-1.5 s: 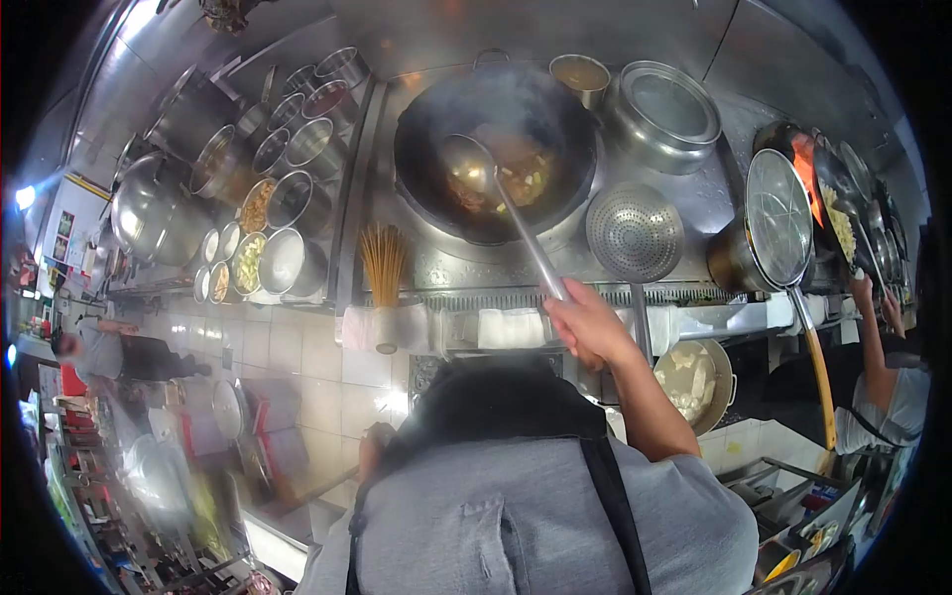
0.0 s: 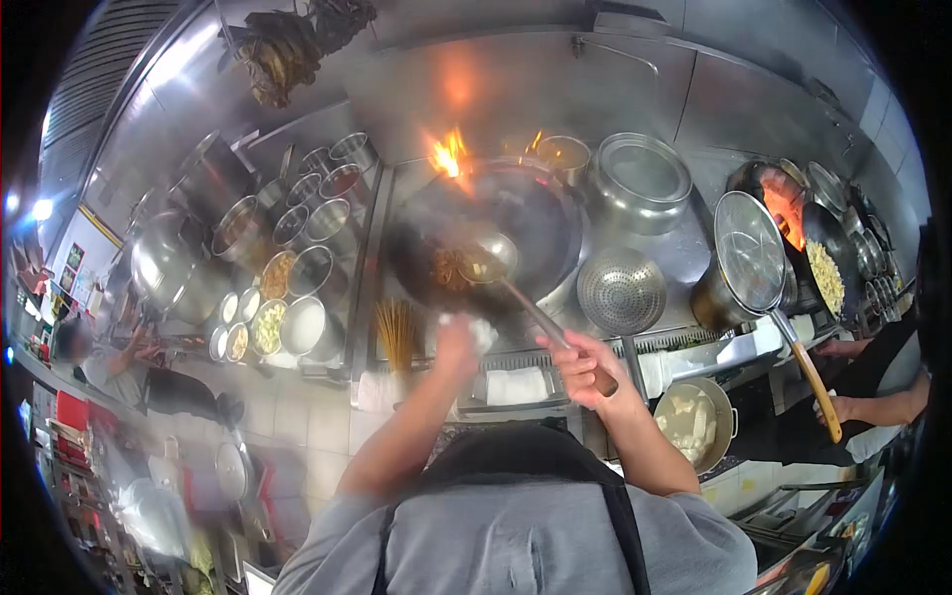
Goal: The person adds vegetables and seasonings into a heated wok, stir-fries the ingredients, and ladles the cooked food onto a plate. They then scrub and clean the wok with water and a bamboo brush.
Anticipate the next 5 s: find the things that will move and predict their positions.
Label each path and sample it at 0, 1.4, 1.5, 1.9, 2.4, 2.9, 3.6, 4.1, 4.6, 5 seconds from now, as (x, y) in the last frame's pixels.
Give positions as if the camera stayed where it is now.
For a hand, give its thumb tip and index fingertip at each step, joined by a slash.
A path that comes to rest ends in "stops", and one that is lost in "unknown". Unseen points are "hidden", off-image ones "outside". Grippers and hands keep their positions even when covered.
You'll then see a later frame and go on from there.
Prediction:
steel ladle with wooden grip: (528, 305) (558, 260) (553, 262) (504, 264) (565, 285) (510, 251) (586, 274) (426, 302) (365, 334) (343, 347)
white cloth pot holder: (473, 333) (479, 318) (477, 316) (476, 316) (477, 315) (479, 317) (366, 380) (372, 388) stops
left hand: (470, 310)/(475, 306) (472, 301)/(476, 300) (472, 304)/(476, 303) (471, 299)/(473, 299) (472, 300)/(475, 301) (471, 301)/(475, 302) (374, 376)/(361, 371) (313, 332)/(308, 326) stops
right hand: (568, 330)/(542, 336) (570, 314)/(570, 317) (559, 311)/(559, 312) (545, 314)/(548, 293) (584, 346)/(582, 344) (535, 298)/(542, 289) (619, 345)/(620, 327) (476, 387)/(469, 373) (390, 406)/(394, 395) (365, 410)/(370, 402)

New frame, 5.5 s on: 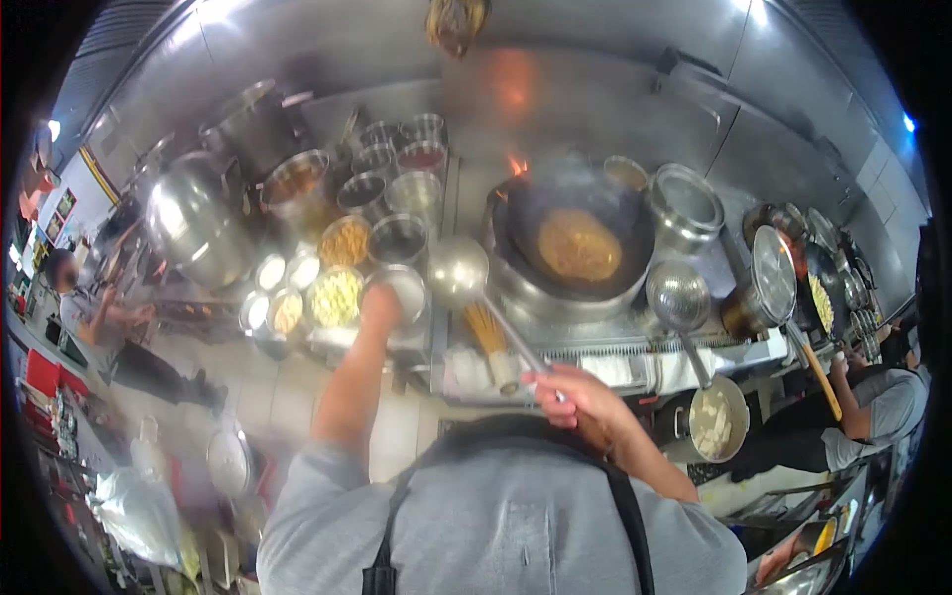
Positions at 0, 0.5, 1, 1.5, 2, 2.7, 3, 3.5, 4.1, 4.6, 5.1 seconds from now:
steel ladle with wooden grip: (506, 327) (499, 338) (531, 330) (634, 254) (665, 241) (594, 280) (531, 310) (529, 315) (639, 257) (634, 247) (652, 260)
white cloth pot holder: (464, 372) (464, 372) (464, 372) (464, 372) (464, 372) (464, 372) (464, 372) (464, 372) (459, 364) (520, 354) (593, 322)
left hand: (392, 300)/(389, 299) (455, 261)/(449, 262) (402, 307)/(395, 303) (467, 343)/(450, 329) (446, 316)/(430, 307) (389, 301)/(385, 298) (388, 297)/(385, 296) (405, 275)/(400, 280) (472, 368)/(458, 362) (495, 325)/(507, 330) (586, 303)/(590, 300)
right hand: (541, 378)/(527, 380) (537, 380)/(519, 387) (568, 368)/(549, 374) (647, 297)/(638, 299) (676, 274)/(674, 280) (630, 328)/(611, 331) (570, 350)/(553, 358) (568, 348)/(548, 358) (641, 289)/(642, 297) (641, 281)/(643, 288) (666, 300)/(664, 302)

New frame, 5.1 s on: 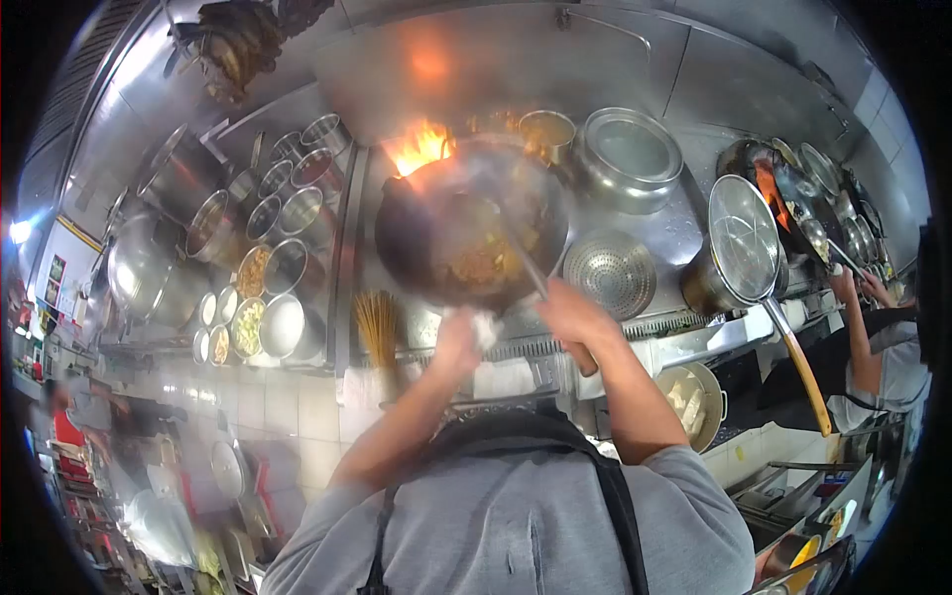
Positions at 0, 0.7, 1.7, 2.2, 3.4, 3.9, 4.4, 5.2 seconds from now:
large black wok: (472, 228) (467, 221) (463, 239) (460, 232) (475, 235) (475, 248) (471, 235) (507, 283)
steel ladle with wooden grip: (522, 256) (481, 299) (486, 298) (484, 335) (531, 327) (499, 350) (544, 314) outside
white cloth pot holder: (478, 327) (446, 317) (441, 340) (442, 331) (440, 351) (430, 368) (446, 341) (394, 383)
left hand: (469, 306)/(475, 302) (446, 311)/(453, 306) (435, 323)/(441, 321) (439, 305)/(446, 300) (452, 347)/(436, 331) (437, 343)/(444, 341) (444, 323)/(447, 322) (398, 397)/(414, 375)
right hand: (541, 309)/(549, 306) (522, 372)/(532, 360) (510, 382)/(520, 365) (513, 406)/(522, 383) (538, 360)/(531, 366) (542, 361)/(511, 368) (584, 362)/(555, 356) outside

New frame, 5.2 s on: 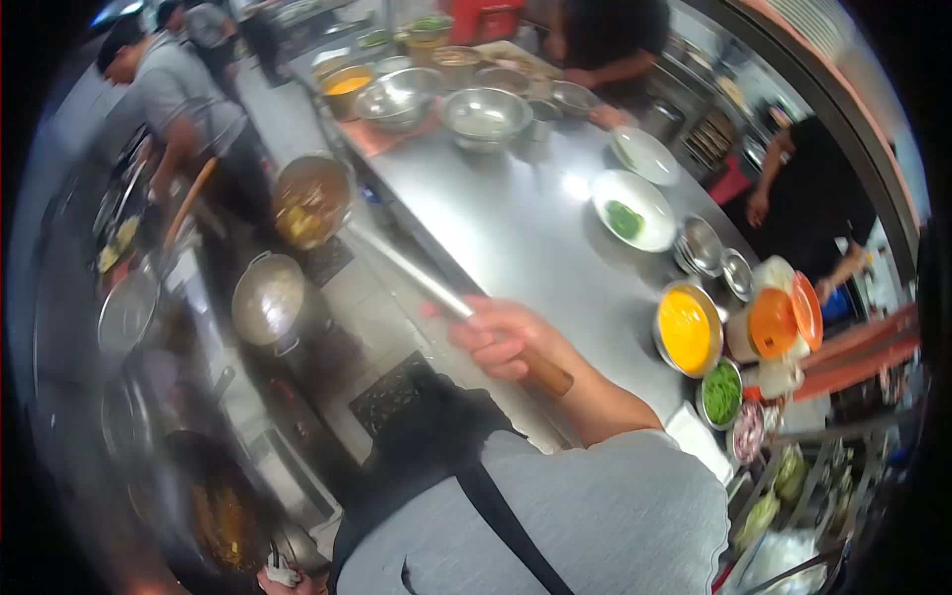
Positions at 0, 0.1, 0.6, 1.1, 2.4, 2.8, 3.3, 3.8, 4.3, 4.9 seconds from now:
large black wok: (201, 509) (202, 491) (273, 365) (338, 340) (383, 335) (362, 355) (372, 372) (374, 369) (364, 357) (354, 370)
steel ladle with wooden grip: (396, 260) (488, 231) (686, 250) (692, 243) (505, 326) (435, 333) (421, 391) (425, 425) (423, 433) (428, 425)
white cloth pot holder: (281, 573) (276, 570) (308, 490) (359, 470) (410, 450) (412, 464) (401, 470) (395, 462) (405, 437) (390, 464)
left hand: (298, 566)/(274, 559) (297, 563)/(270, 554) (292, 471)/(299, 469) (336, 448)/(349, 446) (395, 431)/(398, 433) (399, 451)/(394, 444) (391, 458)/(389, 456) (387, 446)/(384, 444) (395, 427)/(380, 423) (381, 451)/(367, 448)
right hand: (471, 323)/(432, 315) (549, 310)/(513, 294) (702, 301)/(683, 290) (704, 307)/(691, 293) (578, 399)/(566, 372) (477, 385)/(467, 370) (482, 431)/(472, 404) (497, 454)/(484, 427) (473, 444)/(456, 452) (475, 443)/(472, 445)

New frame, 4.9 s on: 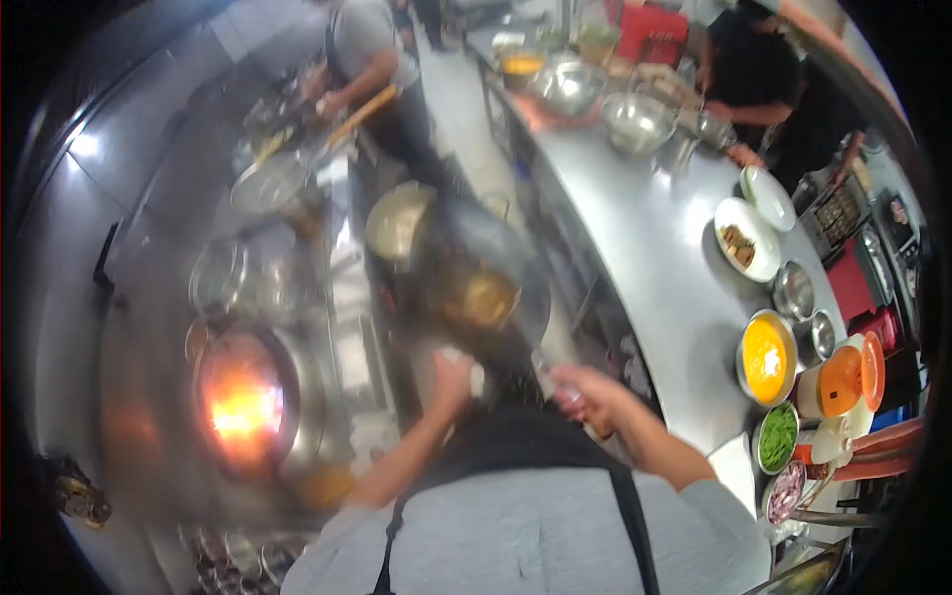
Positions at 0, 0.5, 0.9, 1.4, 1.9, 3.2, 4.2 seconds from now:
large black wok: (476, 278) (494, 302) (486, 318) (500, 318) (515, 310) (254, 393) (244, 399)
steel ladle with wooden grip: (524, 339) (700, 229) (790, 284) (784, 278) (786, 282) (346, 364) (199, 315)
white cloth pot holder: (469, 373) (465, 370) (466, 380) (494, 383) (502, 379) (304, 445) (322, 435)
left hand: (467, 357)/(455, 352) (466, 349)/(471, 349) (463, 360)/(473, 363) (487, 359)/(497, 363) (501, 357)/(508, 361) (284, 441)/(289, 436) (299, 451)/(306, 436)
right hand: (557, 370)/(552, 375) (737, 338)/(702, 303) (781, 330)/(775, 315) (777, 333)/(781, 314) (768, 345)/(771, 324) (432, 368)/(420, 353) (221, 309)/(226, 307)

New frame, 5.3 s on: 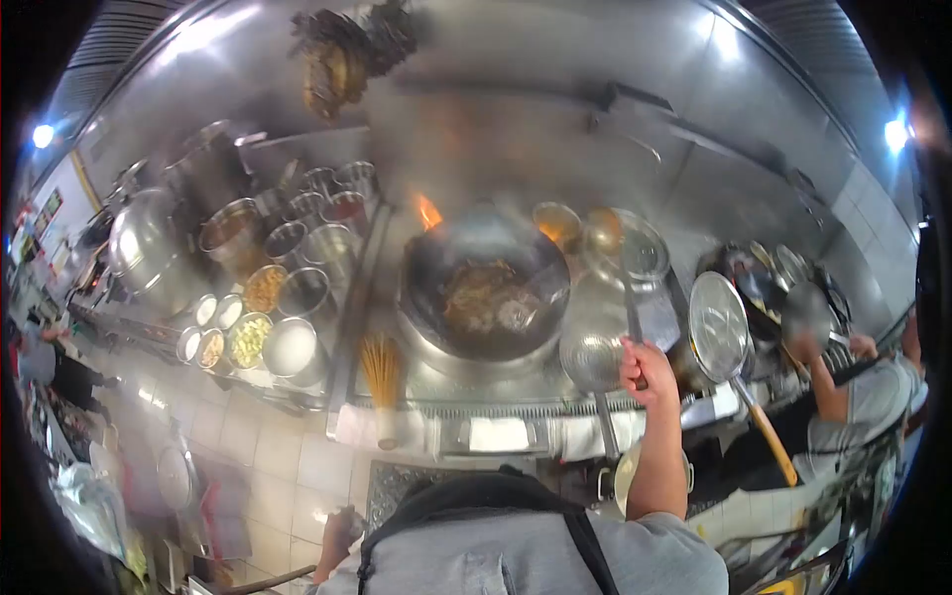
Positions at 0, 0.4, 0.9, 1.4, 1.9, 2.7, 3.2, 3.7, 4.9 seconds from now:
steel ladle with wooden grip: (626, 290) (647, 273) (637, 264) (655, 275) (586, 305) (521, 320) (528, 332) (608, 280) (542, 329)
white cloth pot holder: (354, 524) hidden hidden hidden hidden (356, 420) stops
left hand: (361, 521)/(355, 517) (380, 535)/(382, 541) (396, 520)/(396, 527) (390, 527)/(386, 529) (353, 501)/(352, 496) (363, 410)/(353, 409) (362, 406)/(354, 405) (360, 407)/(354, 409) (361, 408)/(347, 404)
right hand: (630, 340)/(628, 345) (658, 287)/(661, 289) (662, 306)/(655, 305) (667, 291)/(669, 294) (608, 343)/(598, 341) (529, 387)/(530, 392) (509, 388)/(510, 393) (599, 334)/(602, 331) (527, 395)/(530, 388)

